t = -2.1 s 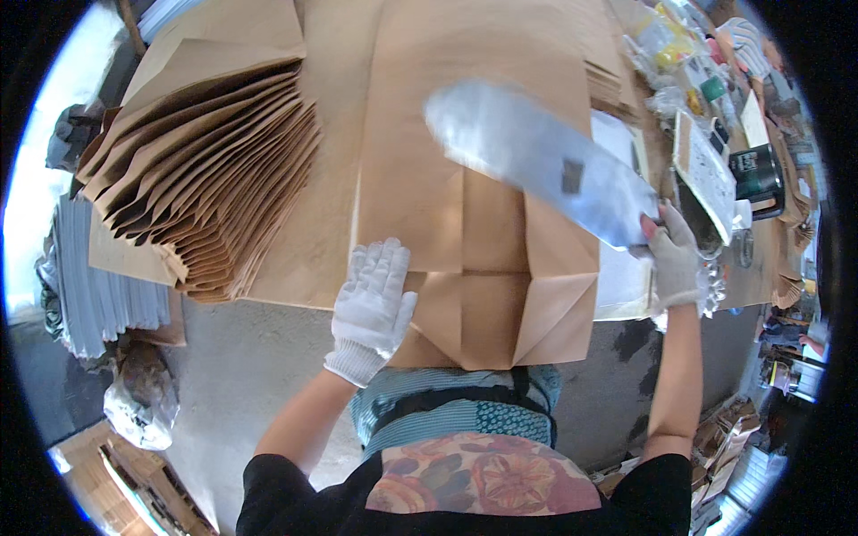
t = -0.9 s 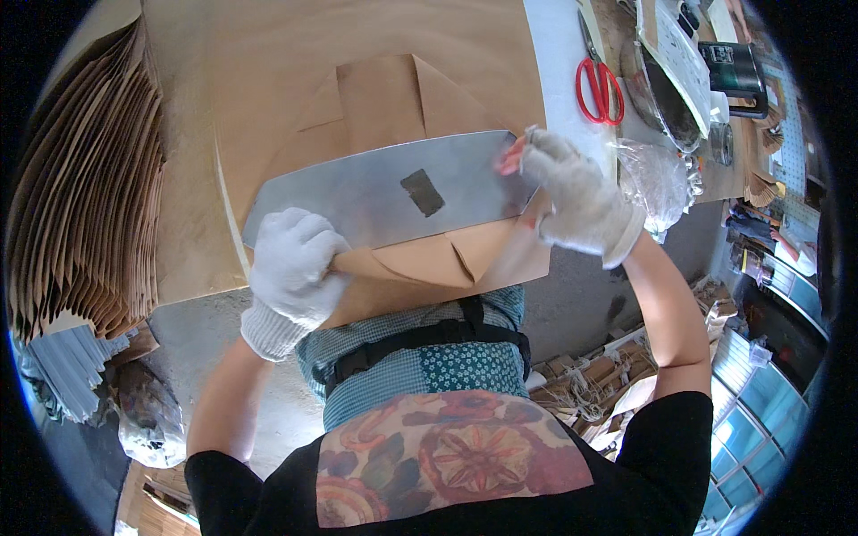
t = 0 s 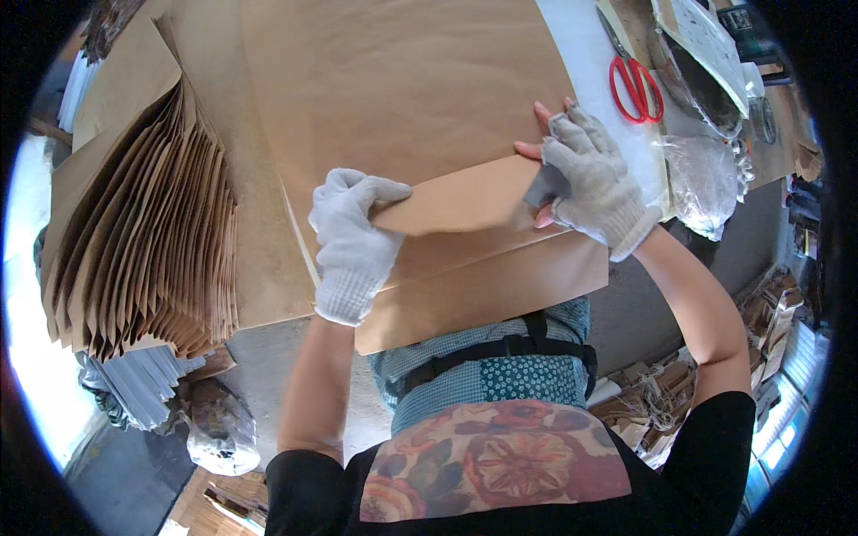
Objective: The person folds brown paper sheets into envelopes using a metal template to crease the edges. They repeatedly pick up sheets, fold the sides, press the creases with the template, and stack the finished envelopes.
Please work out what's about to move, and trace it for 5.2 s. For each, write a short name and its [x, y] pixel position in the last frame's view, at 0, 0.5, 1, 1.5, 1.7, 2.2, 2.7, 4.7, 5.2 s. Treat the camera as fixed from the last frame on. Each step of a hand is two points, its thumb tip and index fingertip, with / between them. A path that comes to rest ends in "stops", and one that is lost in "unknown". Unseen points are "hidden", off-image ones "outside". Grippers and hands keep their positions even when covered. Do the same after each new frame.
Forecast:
flat metal template: [442, 214] [442, 214] [442, 214] [441, 216] [457, 156] [435, 39] stops
brown paper bag: [422, 127] [424, 134] [431, 121] [407, 73] [396, 71] [60, 127] [111, 119] stops
brown paper bag: hidden hidden hidden hidden hidden [355, 130] [355, 130] [360, 73] [395, 46]
left hand: [391, 216]/[400, 193] [435, 251]/[431, 215] [426, 215]/[412, 178] [299, 275]/[327, 259] [285, 219]/[311, 225] unknown
right hand: [543, 211]/[524, 137] [490, 202]/[464, 171] [454, 191]/[437, 160] [552, 216]/[552, 155] [566, 147]/[559, 112] [601, 41]/[592, 17] [609, 276]/[597, 248] [395, 180]/[375, 149] [574, 98]/[577, 84]

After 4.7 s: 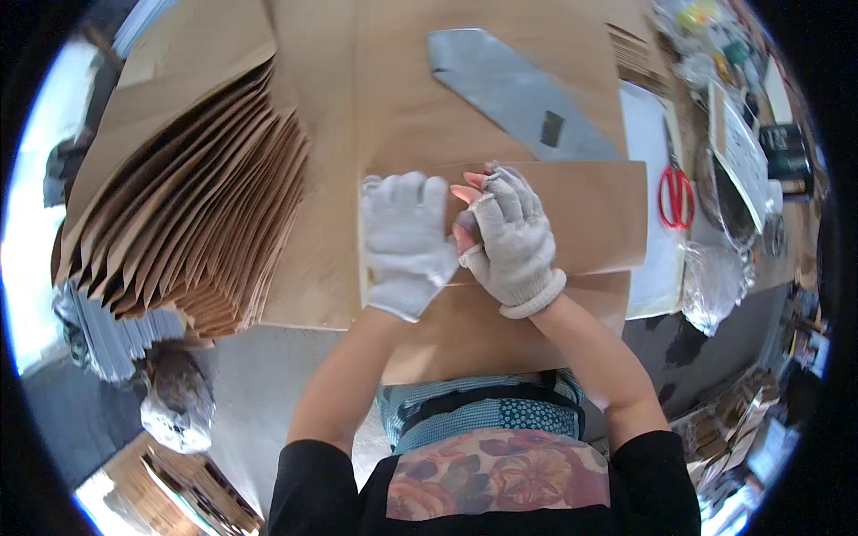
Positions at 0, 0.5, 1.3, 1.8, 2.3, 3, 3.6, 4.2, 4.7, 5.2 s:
flat metal template: [523, 100] [523, 100] [523, 100] [523, 100] [523, 100] [523, 100] [523, 100] [477, 75] [544, 148] [506, 275]
brown paper bag: [493, 134] [526, 123] [584, 216] [539, 181] [521, 200] [511, 204] [510, 206] [497, 154] [492, 160] [493, 187]
left hand: [457, 215]/[444, 190] [477, 193]/[492, 139] [498, 387]/[476, 384] [570, 268]/[570, 243] [552, 212]/[514, 203] [421, 245]/[425, 198] [448, 262]/[424, 203] [493, 250]/[475, 186] [433, 307]/[418, 258] [403, 311]/[400, 296]
right hand: [466, 229]/[463, 197] [630, 198]/[638, 188] [594, 301]/[593, 276] [618, 280]/[621, 259] [578, 296]/[589, 258] [552, 275]/[573, 214] [512, 372]/[491, 366] [548, 158]/[553, 122] [666, 198]/[659, 167] [605, 247]/[620, 237]

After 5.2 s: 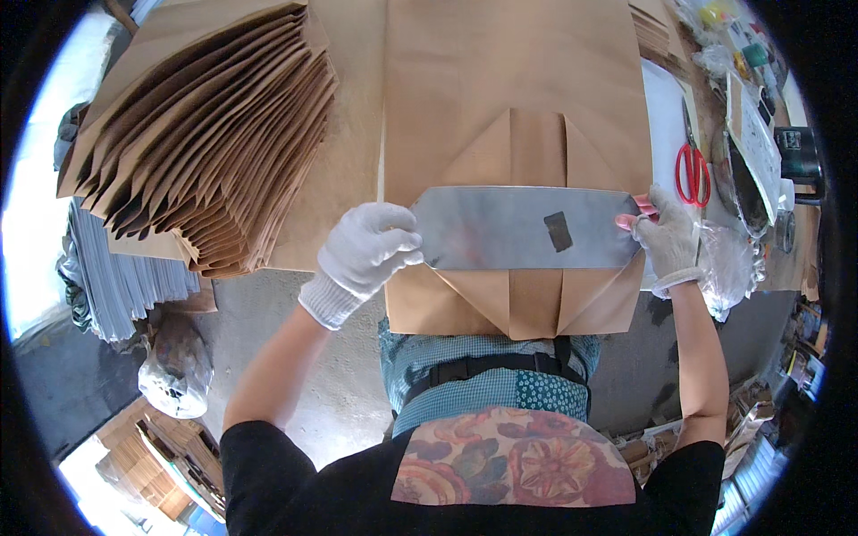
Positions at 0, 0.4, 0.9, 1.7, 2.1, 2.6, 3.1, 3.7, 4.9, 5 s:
flat metal template: [526, 228] [525, 226] [529, 223] [544, 217] [544, 217] [539, 200] [536, 189] [571, 66] stops
brown paper bag: [516, 141] [519, 156] [525, 158] [510, 141] [519, 145] [522, 110] [513, 81] [176, 13] outside outside
left hand: [417, 260]/[416, 241] [448, 286]/[457, 262] [477, 276]/[472, 260] [471, 220]/[501, 204] [498, 241]/[501, 206] [461, 209]/[464, 180] [403, 177]/[424, 197] [71, 123]/[92, 127] [404, 177]/[389, 201] [402, 171]/[388, 174]
right hand: [623, 218]/[638, 210] [612, 203]/[619, 171] [611, 272]/[618, 233] [595, 256]/[600, 200] [541, 227]/[532, 191] [571, 212]/[566, 184] [625, 225]/[637, 193] [670, 174]/[685, 144] [651, 176]/[650, 171] [649, 177]/[651, 166]

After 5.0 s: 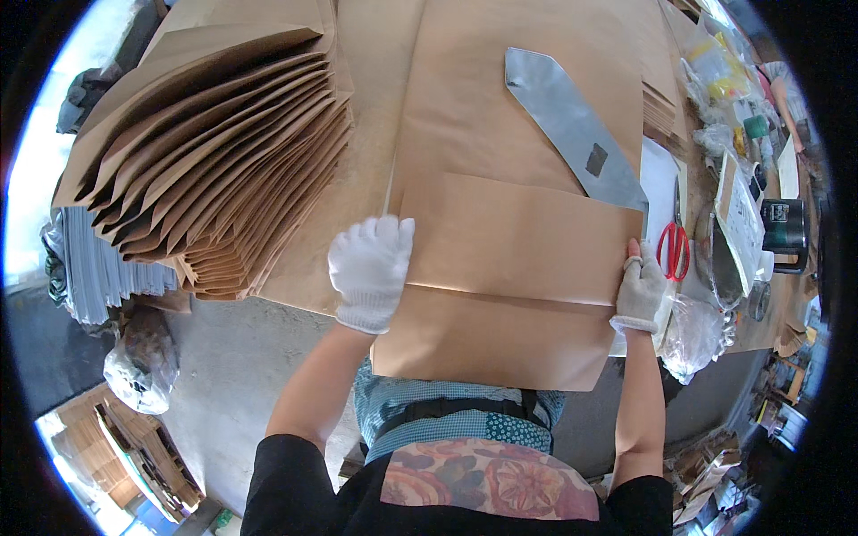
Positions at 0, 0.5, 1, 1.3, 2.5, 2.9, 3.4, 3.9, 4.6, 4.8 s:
brown paper bag: [520, 167] [520, 160] [531, 140] [544, 151] [538, 191] [533, 216] [510, 223] [512, 213] [515, 223] [520, 228]
left hand: [401, 224]/[388, 225] [479, 238]/[466, 209] [497, 210]/[506, 175] [512, 282]/[540, 247] [577, 312]/[581, 288] [576, 280]/[561, 261] [556, 238]/[524, 221] [562, 236]/[537, 220] [448, 268]/[440, 212] [457, 271]/[448, 211]
right hand: [632, 248]/[636, 237] [515, 238]/[522, 203] [624, 246]/[635, 234] [618, 283]/[627, 278] [626, 313]/[628, 306] [582, 330]/[598, 300] [559, 344]/[588, 299] [542, 325]/[564, 279] [512, 299]/[510, 262] [500, 397]/[486, 382]

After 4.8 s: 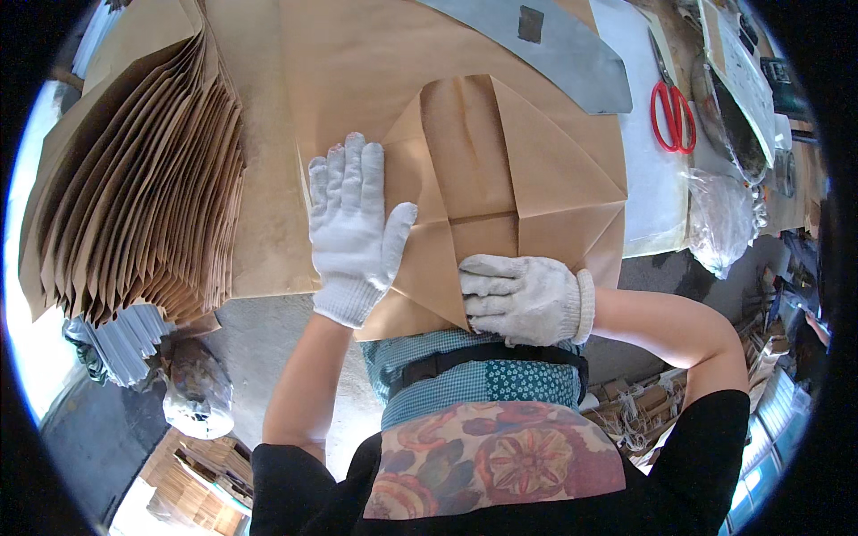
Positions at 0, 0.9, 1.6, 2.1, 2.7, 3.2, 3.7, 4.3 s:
flat metal template: [530, 29] [530, 29] [557, 41] [482, 208] [471, 215] stops
brown paper bag: [463, 134] [474, 87] [485, 57] [448, 80] [448, 80] [466, 139] [444, 134] [444, 134]
left hand: [406, 206]/[370, 144] [463, 166]/[435, 99] [395, 246]/[367, 197] [365, 261]/[359, 236] [384, 284]/[386, 259] [413, 288]/[422, 271] [364, 269]/[362, 245] [369, 272]/[371, 258]
right hand: [501, 333]/[481, 320] [489, 176]/[500, 121] [630, 100]/[632, 87] [603, 186]/[613, 163] [602, 171]/[602, 154] [596, 223]/[592, 180] [613, 197]/[617, 171] [610, 184]/[611, 164]

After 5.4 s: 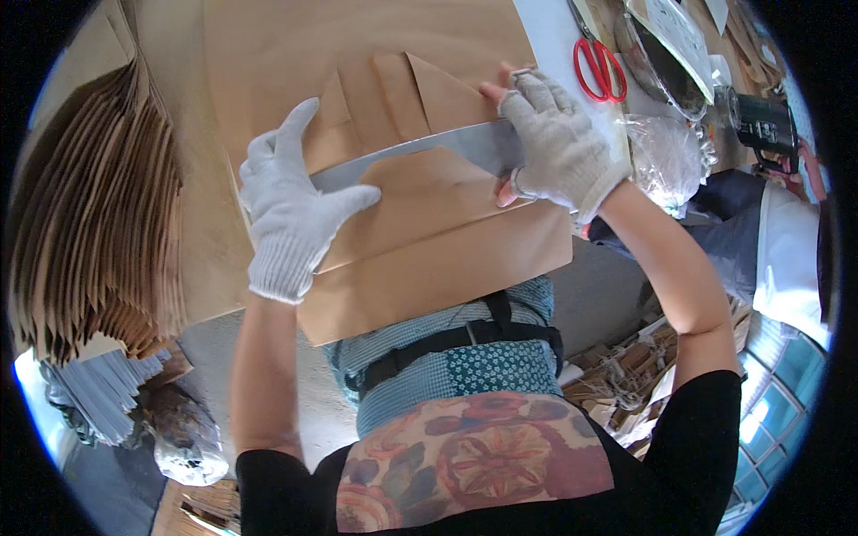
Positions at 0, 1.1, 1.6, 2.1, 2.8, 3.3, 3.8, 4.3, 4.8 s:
flat metal template: [409, 158] [409, 158] [411, 190] [430, 66] [398, 11] stops
brown paper bag: [382, 107] [389, 104] [380, 53] [317, 78] [82, 150] hidden hidden hidden hidden
brown paper bag: hidden hidden hidden hidden [352, 84] [358, 86] [368, 73] stops
left hand: [359, 181]/[316, 128] [371, 194]/[355, 153] [249, 258]/[247, 232] [151, 155]/[169, 178] [58, 313]/[67, 311] [266, 293]/[280, 268] [289, 238]/[281, 225] [276, 227]/[275, 240] [298, 162]/[284, 159]
right hand: [507, 181]/[491, 95] [404, 166]/[388, 127] [535, 138]/[522, 114] [551, 87]/[546, 73] [558, 192]/[553, 137] [588, 257]/[586, 243] [590, 118]/[587, 118] [631, 96]/[621, 82] [550, 83]/[551, 80]

